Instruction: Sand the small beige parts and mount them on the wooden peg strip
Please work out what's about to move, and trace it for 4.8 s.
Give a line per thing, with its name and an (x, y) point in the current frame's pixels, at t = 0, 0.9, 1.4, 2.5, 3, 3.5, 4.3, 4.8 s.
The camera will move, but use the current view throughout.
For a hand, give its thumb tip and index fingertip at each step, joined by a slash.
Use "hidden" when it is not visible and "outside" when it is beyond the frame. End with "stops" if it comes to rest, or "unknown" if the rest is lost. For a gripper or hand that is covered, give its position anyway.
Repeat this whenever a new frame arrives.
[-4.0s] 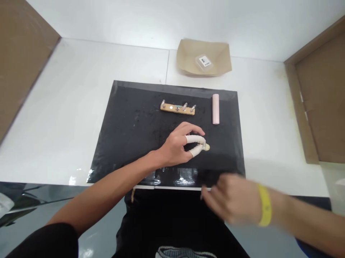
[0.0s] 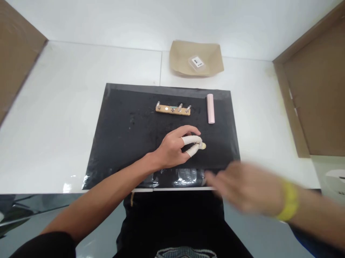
pale pink nail tip on metal peg: (201, 144) (203, 145) (199, 144) (164, 105) (166, 105) (166, 105) (164, 105) hidden
tiny pale sanding piece: hidden (210, 165) (195, 206) (188, 172) (188, 172) (189, 171) stops
left hand: (198, 143)/(201, 142) (198, 144)/(202, 144) (197, 143)/(201, 144) (159, 107)/(162, 105) (162, 108)/(162, 99) (162, 108)/(161, 94) (162, 108)/(162, 101) (168, 114)/(164, 106)

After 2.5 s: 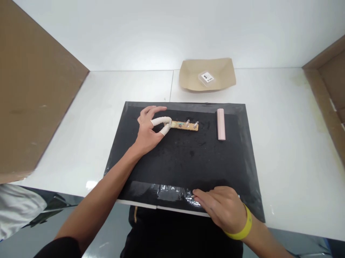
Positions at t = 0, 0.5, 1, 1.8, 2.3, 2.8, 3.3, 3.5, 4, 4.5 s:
left hand: (168, 124)/(170, 122) (170, 125)/(171, 117) (170, 124)/(169, 111) (170, 124)/(171, 118) (176, 130)/(172, 122) (173, 125)/(175, 123) (175, 125)/(174, 122) (176, 123)/(175, 123) (173, 125)/(177, 121) (174, 126)/(178, 122)

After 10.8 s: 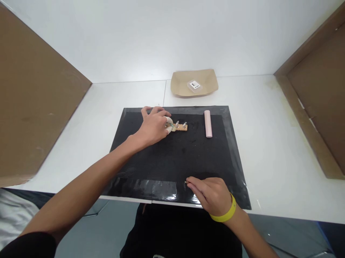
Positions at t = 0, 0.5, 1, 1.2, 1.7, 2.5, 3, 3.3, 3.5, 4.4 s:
teal nail tip on metal peg: (172, 125) (173, 125) (175, 148) (182, 159) (171, 158) (170, 155) stops
left hand: (165, 127)/(169, 128) (165, 129)/(171, 130) (172, 146)/(173, 148) (179, 158)/(182, 160) (171, 158)/(178, 149) (168, 155)/(170, 149) (160, 163)/(167, 145) (99, 156)/(156, 153) (93, 161)/(149, 156) (103, 202)/(146, 179)

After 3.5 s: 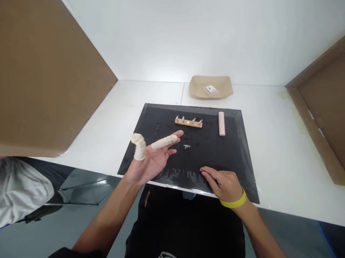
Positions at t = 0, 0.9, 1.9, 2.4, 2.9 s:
left hand: (137, 134)/(178, 138) (150, 161)/(178, 153) (186, 151)/(183, 148) (182, 150)/(185, 147) (184, 150)/(186, 145)

